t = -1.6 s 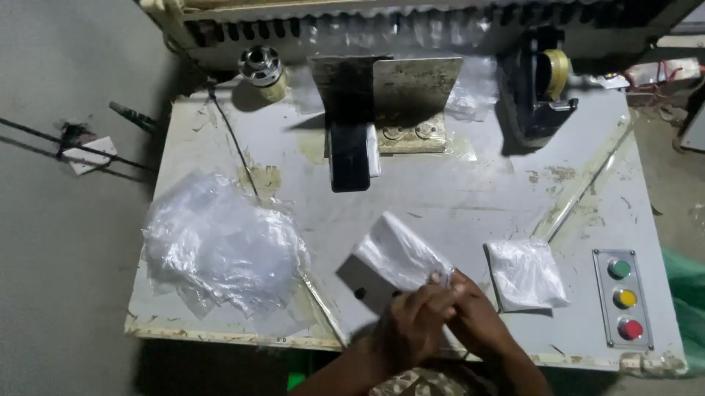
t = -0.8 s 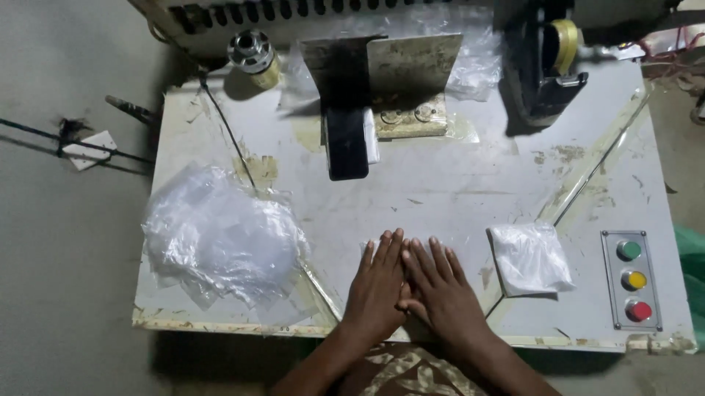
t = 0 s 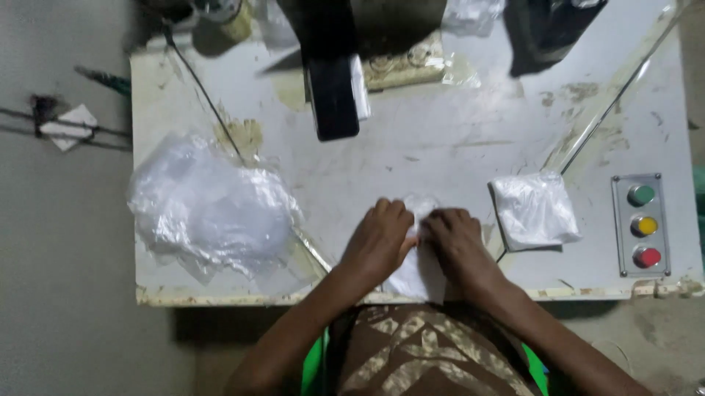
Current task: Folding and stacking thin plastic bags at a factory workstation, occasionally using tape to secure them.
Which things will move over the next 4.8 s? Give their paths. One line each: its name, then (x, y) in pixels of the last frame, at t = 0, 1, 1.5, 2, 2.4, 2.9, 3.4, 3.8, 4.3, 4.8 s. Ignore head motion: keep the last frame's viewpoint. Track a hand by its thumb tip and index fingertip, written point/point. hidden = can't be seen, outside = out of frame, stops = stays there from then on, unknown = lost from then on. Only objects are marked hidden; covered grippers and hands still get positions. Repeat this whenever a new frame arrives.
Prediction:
folded plastic bag packet: (416, 253) (404, 164) (425, 188) (452, 185) (495, 243) (522, 207) outside hidden hidden hidden
folded plastic bag packet: (534, 210) (534, 210) (534, 210) (534, 210) (534, 210) (522, 217) outside hidden hidden hidden
left hand: (417, 244)/(409, 226) (383, 181)/(413, 160) (400, 216)/(435, 195) (462, 212)/(472, 208) (488, 240)/(502, 229) (494, 222)/(463, 190) (488, 223)/(494, 201) (468, 210)/(470, 180) (414, 150)/(408, 127) (410, 153)/(408, 128)
right hand: (430, 243)/(423, 225) outside outside (476, 210)/(484, 212) (492, 235)/(533, 211) (538, 224)/(568, 214) outside (638, 291)/(652, 288) (667, 135)/(679, 111) outside

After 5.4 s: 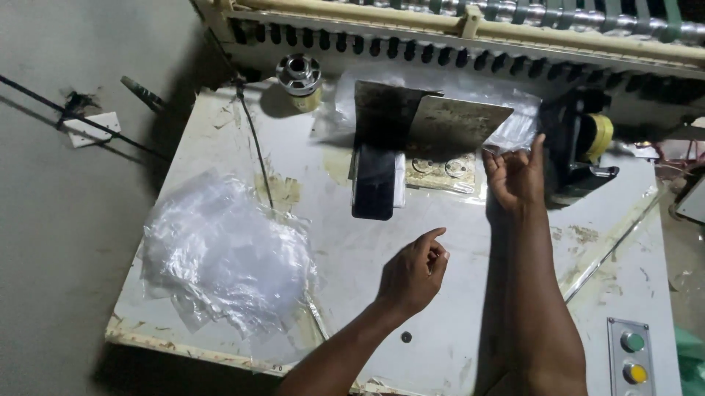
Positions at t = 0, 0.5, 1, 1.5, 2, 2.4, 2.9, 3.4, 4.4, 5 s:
bundle of clear plastic bags: hidden hidden hidden hidden hidden hidden hidden hidden (553, 359) (396, 342)
bundle of clear plastic bags: hidden hidden hidden hidden hidden hidden hidden hidden (509, 233) (488, 229)
left hand: (442, 256)/(442, 233) (443, 258)/(442, 232) (443, 258)/(442, 232) (445, 257)/(443, 232) (444, 259)/(442, 232) (445, 260)/(443, 233) (445, 260)/(444, 233) (451, 264)/(449, 239) (535, 322)/(515, 296) (356, 340)/(351, 348)
right hand: (543, 136)/(520, 162) (540, 139)/(521, 163) (541, 140)/(521, 163) (544, 140)/(521, 160) (544, 141)/(519, 159) (544, 141)/(519, 159) (550, 141)/(515, 151) (525, 86)/(493, 112) outside/(585, 368) (429, 335)/(433, 331)

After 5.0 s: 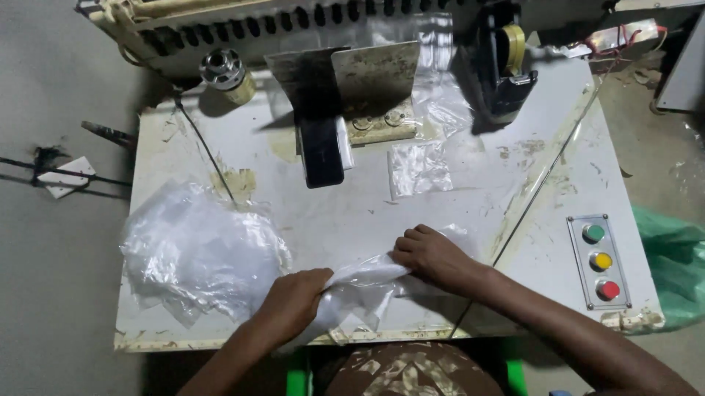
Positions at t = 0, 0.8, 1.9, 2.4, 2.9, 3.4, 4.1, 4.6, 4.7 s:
bundle of clear plastic bags: (366, 284) (360, 280) (399, 333) (390, 349) (427, 262) (417, 259) (315, 263) (377, 318) (379, 333)
bundle of clear plastic bags: (424, 160) (459, 206) (474, 219) stops
single clear plastic bag: hidden hidden hidden hidden hidden hidden (256, 265) (310, 264) (374, 291)
left hand: (329, 291)/(326, 299) (339, 286)/(347, 273) (366, 358)/(388, 345) (359, 362)/(382, 356) (371, 280)/(357, 247) (271, 252)/(267, 227) (236, 267)/(251, 238) (347, 287)/(339, 284) (384, 307)/(388, 295)
right hand: (395, 271)/(398, 266) (448, 157)/(441, 152) (445, 367)/(418, 331) (415, 364)/(390, 343) (448, 281)/(434, 274) (415, 282)/(413, 253) (320, 277)/(323, 263) (382, 312)/(373, 313) (388, 329)/(374, 314)

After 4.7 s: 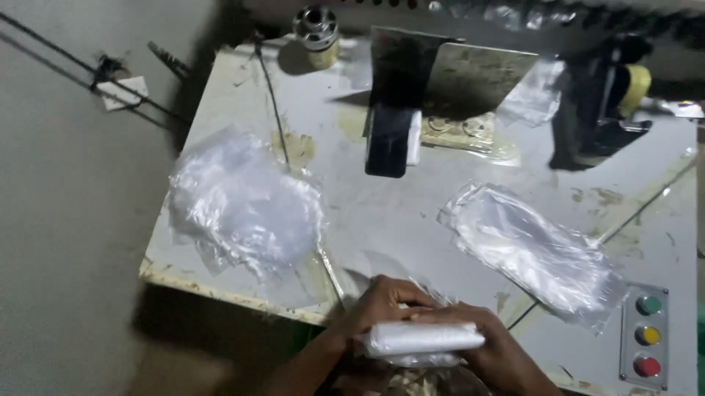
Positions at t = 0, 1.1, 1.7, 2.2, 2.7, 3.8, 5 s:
bundle of clear plastic bags: (422, 339) (423, 263) (418, 273) (427, 271) (432, 320) (433, 272) (501, 316)
single clear plastic bag: (424, 295) (431, 266) (429, 266) (427, 266) (432, 317) (433, 272) (501, 316)
left hand: (430, 313)/(436, 303) (471, 322)/(480, 298) (418, 275)/(422, 235) (414, 279)/(405, 242) (422, 295)/(423, 294) (404, 294)/(438, 283) (487, 291)/(476, 233)
right hand: (435, 338)/(419, 318) (456, 282)/(444, 285) (428, 288)/(431, 247) (441, 284)/(447, 250) (445, 304)/(435, 301) (647, 91)/(638, 124) (529, 268)/(563, 236)

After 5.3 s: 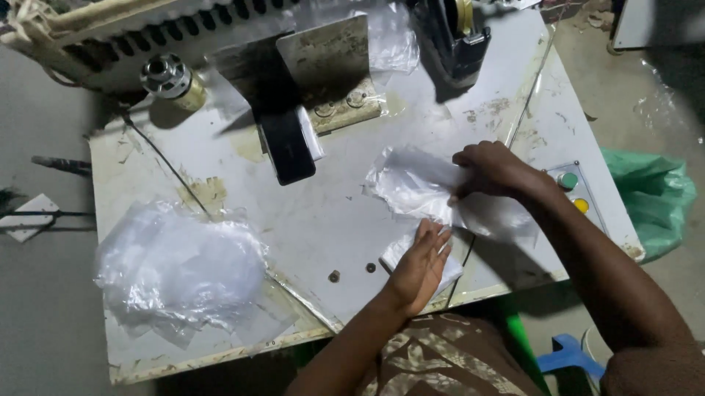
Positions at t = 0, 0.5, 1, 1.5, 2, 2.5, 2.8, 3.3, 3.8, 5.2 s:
bundle of clear plastic bags: (422, 264) (504, 201) stops
bundle of clear plastic bags: (446, 192) (425, 152) (402, 321) (400, 336) (383, 258) (374, 278) (429, 190) (408, 211) (348, 230) (374, 243)
single clear plastic bag: (422, 264) (504, 201) stops
single clear plastic bag: hidden hidden hidden hidden hidden hidden (213, 274) (358, 250) (353, 238) (375, 243)
left hand: (433, 229)/(423, 220) (432, 233)/(418, 218) (375, 367)/(370, 379) (370, 357)/(367, 319) (352, 277)/(332, 244) (233, 266)/(220, 262) (211, 273)/(221, 266) (344, 268)/(351, 270) (367, 240)/(373, 226) (364, 260)/(349, 228)
right hand: (455, 195)/(461, 171) (456, 210)/(454, 191) (447, 326)/(430, 314) (417, 309)/(391, 328) (412, 254)/(424, 262) (382, 296)/(376, 277) (433, 207)/(432, 199) (404, 244)/(402, 234) (377, 240)/(374, 233) (386, 259)/(381, 221)

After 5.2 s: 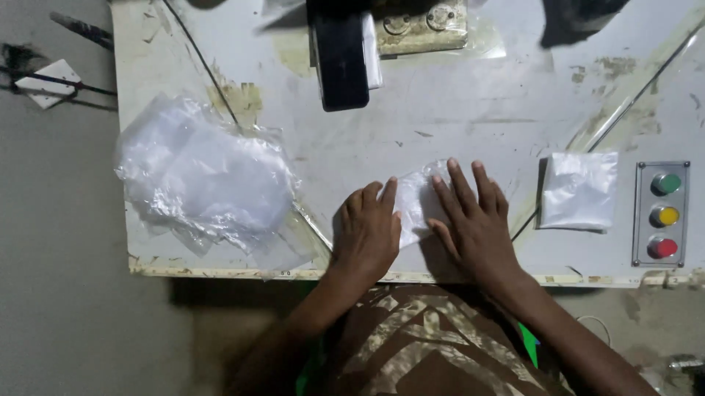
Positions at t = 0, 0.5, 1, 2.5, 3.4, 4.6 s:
bundle of clear plastic bags: (579, 191) (579, 191) (579, 191) (579, 191) (579, 191) (644, 200)
bundle of clear plastic bags: (419, 204) (426, 256) (434, 266) (424, 164) (474, 157) (648, 187)
single clear plastic bag: (579, 191) (579, 191) (579, 191) (579, 191) (579, 191) (644, 200)
single clear plastic bag: (419, 204) (426, 256) (434, 266) (424, 164) (474, 157) (648, 187)
left hand: (401, 218)/(394, 180) (420, 234)/(422, 225) (424, 241)/(422, 233) (405, 195)/(432, 180) (471, 195)/(486, 192) (568, 235)/(549, 196)
right hand: (426, 223)/(432, 180) (436, 235)/(431, 235) (436, 241)/(427, 239) outside (515, 145)/(514, 130) (659, 214)/(667, 212)

